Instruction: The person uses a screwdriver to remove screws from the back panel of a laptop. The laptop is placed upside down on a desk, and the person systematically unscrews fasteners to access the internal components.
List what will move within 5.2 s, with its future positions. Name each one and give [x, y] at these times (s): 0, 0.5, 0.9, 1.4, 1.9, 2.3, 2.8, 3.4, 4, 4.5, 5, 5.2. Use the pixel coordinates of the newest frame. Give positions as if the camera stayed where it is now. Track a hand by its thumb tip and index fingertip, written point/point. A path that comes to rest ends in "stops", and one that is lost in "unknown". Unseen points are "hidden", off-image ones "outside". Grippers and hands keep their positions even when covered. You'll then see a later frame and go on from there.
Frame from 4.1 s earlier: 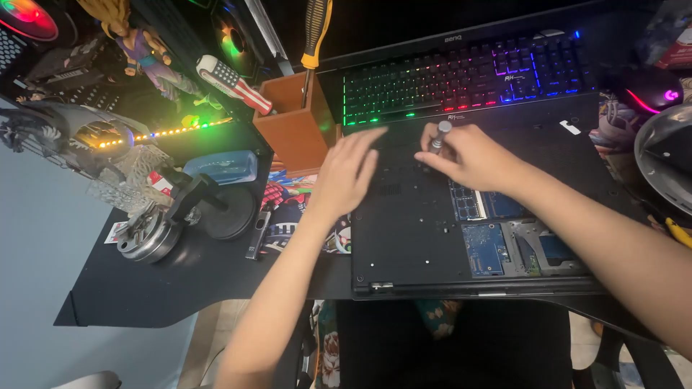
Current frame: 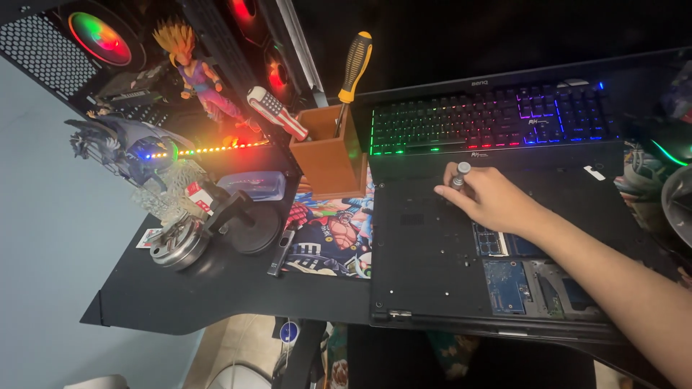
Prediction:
silver precision screwdriver: [458, 180] [456, 180] [455, 182] [456, 177] [459, 176] [488, 149] [512, 163] outside outside outside outside outside
right hand: [443, 190]/[449, 195] [442, 190]/[448, 193] [439, 189]/[447, 193] [440, 188]/[448, 190] [441, 183]/[449, 194] [463, 157]/[465, 168] [492, 174]/[488, 176] [679, 182]/[656, 205] outside outside outside outside

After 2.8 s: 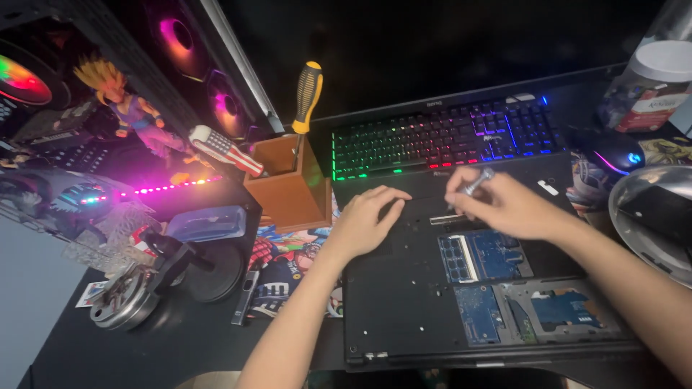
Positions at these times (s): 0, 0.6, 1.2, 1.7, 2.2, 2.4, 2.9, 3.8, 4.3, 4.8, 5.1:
silver precision screwdriver: [471, 187] [683, 217] outside outside outside outside [531, 209] [456, 203] [468, 195] [479, 189] [482, 188]
red-handled screwdriver: hidden [672, 341] [672, 341] [684, 326] [663, 299] [653, 300] hidden hidden hidden hidden hidden
yellow-handled tool: [684, 316] [684, 316] [684, 316] [690, 306] [658, 280] [650, 278] stops
right hand: [454, 199]/[450, 201] [626, 208]/[608, 227] outside outside [688, 316]/[690, 329] [672, 322]/[685, 324] [499, 215]/[497, 218] [444, 216]/[443, 216] [454, 212]/[455, 214] [464, 203]/[465, 208] [464, 203]/[466, 206]

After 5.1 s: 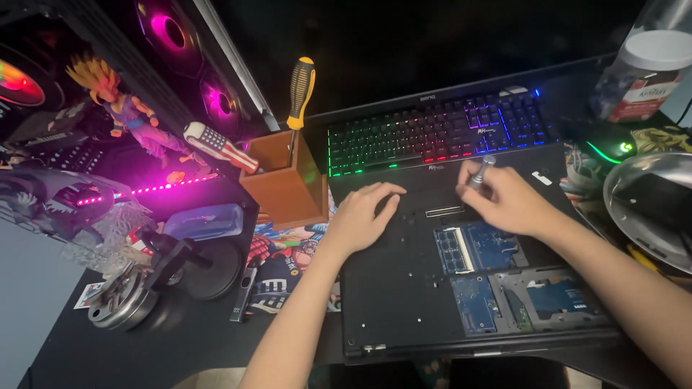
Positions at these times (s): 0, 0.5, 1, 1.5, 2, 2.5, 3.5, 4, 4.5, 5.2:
silver precision screwdriver: [478, 178] [473, 180] [453, 191] [452, 188] [457, 187] [471, 180] [456, 189] [441, 190] [420, 191] [408, 195]
right hand: [460, 194]/[462, 196] [457, 195]/[459, 200] [440, 205]/[439, 206] [436, 203]/[433, 203] [443, 200]/[441, 204] [457, 192]/[461, 200] [441, 203]/[443, 208] [426, 201]/[424, 202] [406, 203]/[411, 206] [401, 207]/[406, 211]

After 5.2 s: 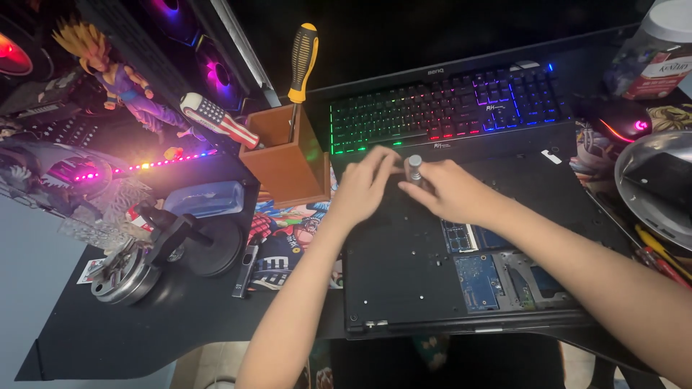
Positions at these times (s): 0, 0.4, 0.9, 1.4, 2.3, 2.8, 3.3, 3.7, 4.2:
left hand: [394, 163]/[402, 159] [388, 168]/[395, 171] [389, 168]/[396, 174] [389, 169]/[397, 174] [388, 169]/[396, 174] [388, 168]/[396, 173] [389, 169]/[396, 174] [389, 169]/[397, 175] [401, 176]/[428, 152]

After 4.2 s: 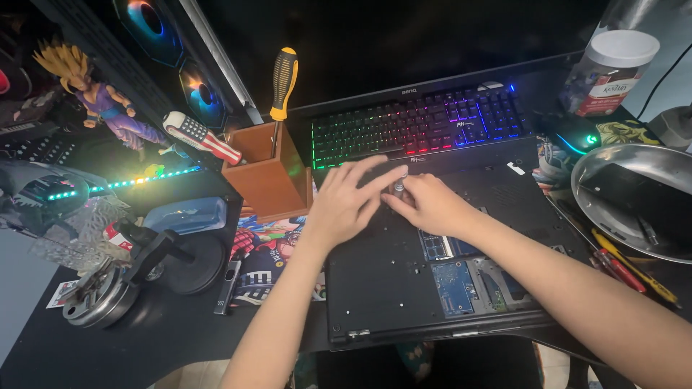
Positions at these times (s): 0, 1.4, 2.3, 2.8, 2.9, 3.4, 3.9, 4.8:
silver precision screwdriver: [398, 192] [433, 179] [446, 174] [459, 166] stops
left hand: [377, 190]/[402, 167] [370, 187]/[381, 185] [371, 187]/[381, 185] [372, 187]/[382, 186] [372, 187]/[383, 185] [371, 187]/[383, 185] [372, 188]/[383, 185] [380, 190]/[401, 166]
right hand: [391, 200]/[399, 206] [419, 195]/[416, 194] [433, 190]/[435, 194] [446, 179]/[448, 183] [447, 179]/[449, 182] [449, 176]/[451, 179] [453, 175]/[456, 181] [448, 182]/[454, 187]

